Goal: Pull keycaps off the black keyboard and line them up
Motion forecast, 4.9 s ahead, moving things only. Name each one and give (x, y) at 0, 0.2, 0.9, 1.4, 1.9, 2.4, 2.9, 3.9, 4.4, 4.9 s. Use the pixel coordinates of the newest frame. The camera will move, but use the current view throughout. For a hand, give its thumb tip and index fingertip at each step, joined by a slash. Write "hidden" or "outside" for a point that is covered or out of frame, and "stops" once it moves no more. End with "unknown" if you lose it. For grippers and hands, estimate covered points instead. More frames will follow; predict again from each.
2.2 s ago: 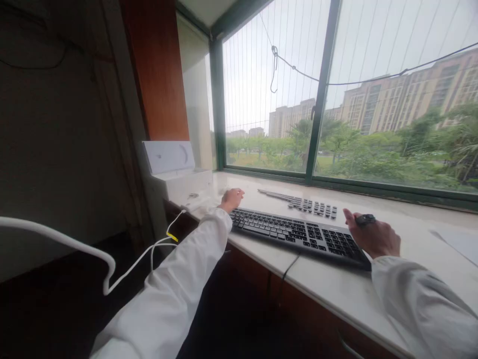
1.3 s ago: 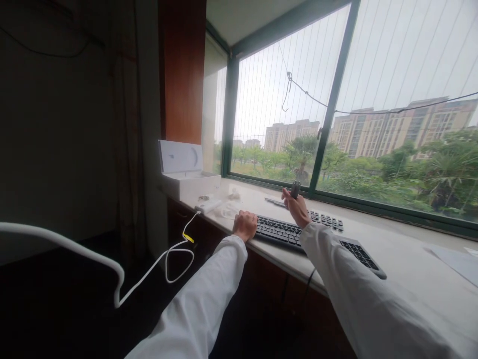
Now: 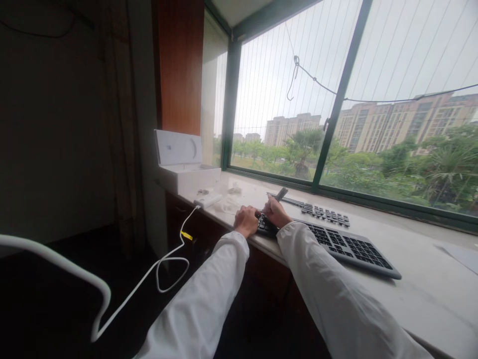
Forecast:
dark pen-shaped keycap prying tool: (278, 197) (278, 196) (272, 195) (262, 198) (263, 198) (285, 189) (269, 206) (267, 200) stops
left hand: (253, 216)/(261, 215) (253, 216)/(261, 215) (258, 214)/(260, 214) (259, 215)/(259, 215) (259, 215)/(260, 215) (261, 216)/(260, 216) (256, 212)/(260, 214) (257, 212)/(258, 208) stops
right hand: (267, 192)/(272, 201) (267, 192)/(271, 201) (260, 191)/(265, 202) (252, 197)/(259, 208) (253, 196)/(259, 207) (273, 186)/(274, 197) (263, 217)/(267, 217) (258, 209)/(265, 215) (259, 210)/(261, 213) (259, 206)/(264, 213)

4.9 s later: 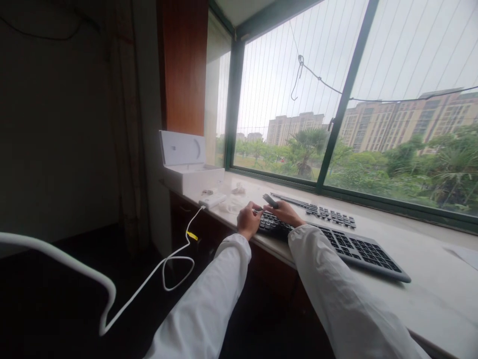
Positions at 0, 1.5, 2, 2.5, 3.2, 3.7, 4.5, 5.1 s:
dark pen-shaped keycap prying tool: (271, 201) (392, 236) (379, 231) (381, 236) (382, 237) stops
small black keycap: (261, 212) (264, 211) (283, 195) (281, 196) (280, 197) (279, 198) (280, 195) hidden
left hand: (262, 211)/(260, 208) (269, 212)/(263, 211) (287, 196)/(281, 193) (282, 200)/(279, 198) (280, 196)/(280, 196) (278, 198)/(280, 197) (279, 196)/(281, 193) (279, 196)/(283, 192)
right hand: (264, 207)/(269, 214) (400, 238)/(394, 238) (392, 236)/(381, 234) (388, 238)/(381, 236) stops

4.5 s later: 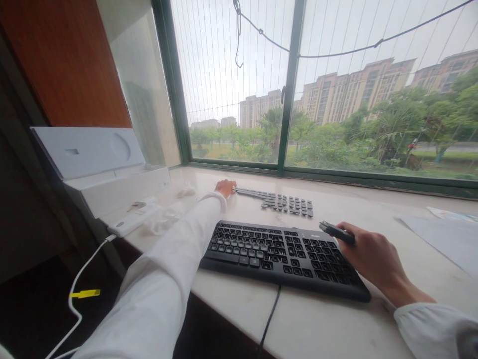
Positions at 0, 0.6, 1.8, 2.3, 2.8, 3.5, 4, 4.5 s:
dark pen-shaped keycap prying tool: (337, 232) (337, 233) (308, 202) (214, 198) (207, 202) (208, 200) (208, 202) (218, 204)
left hand: (233, 192)/(236, 188) (233, 192)/(238, 186) (184, 231)/(195, 229) (179, 236)/(197, 228) (179, 235)/(197, 228) (187, 230)/(196, 229) stops
right hand: (340, 237)/(334, 233) (340, 236)/(334, 232) (302, 207)/(300, 212) (201, 190)/(201, 203) (194, 197)/(198, 209) (192, 196)/(198, 208) (194, 197)/(198, 210) (203, 196)/(206, 209)

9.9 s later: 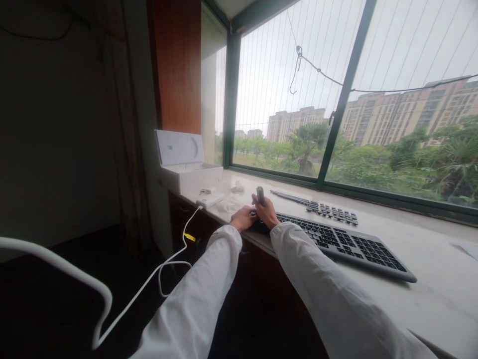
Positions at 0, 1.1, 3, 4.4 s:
dark pen-shaped keycap prying tool: (260, 196) (263, 196) (268, 193) (402, 230)
right hand: (253, 195)/(253, 205) (254, 193)/(255, 205) (259, 190)/(259, 201) (396, 233)/(400, 238)

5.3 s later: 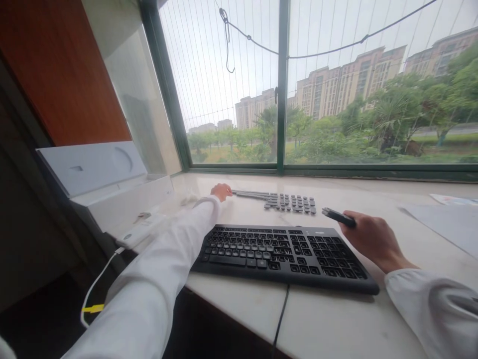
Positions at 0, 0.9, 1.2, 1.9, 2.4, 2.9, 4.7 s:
dark pen-shaped keycap prying tool: (340, 217) (337, 218) (337, 219) (335, 216) (351, 204) hidden (213, 204)
left hand: (232, 196)/(232, 195) (233, 194)/(234, 192) (233, 194)/(235, 191) (232, 191)/(235, 187) (186, 224)/(194, 226) (187, 235)/(193, 237) (183, 236)/(195, 233)
right hand: (340, 219)/(343, 227) (340, 221)/(339, 227) (339, 221)/(339, 227) (339, 218)/(338, 224) (337, 202)/(339, 217) unknown

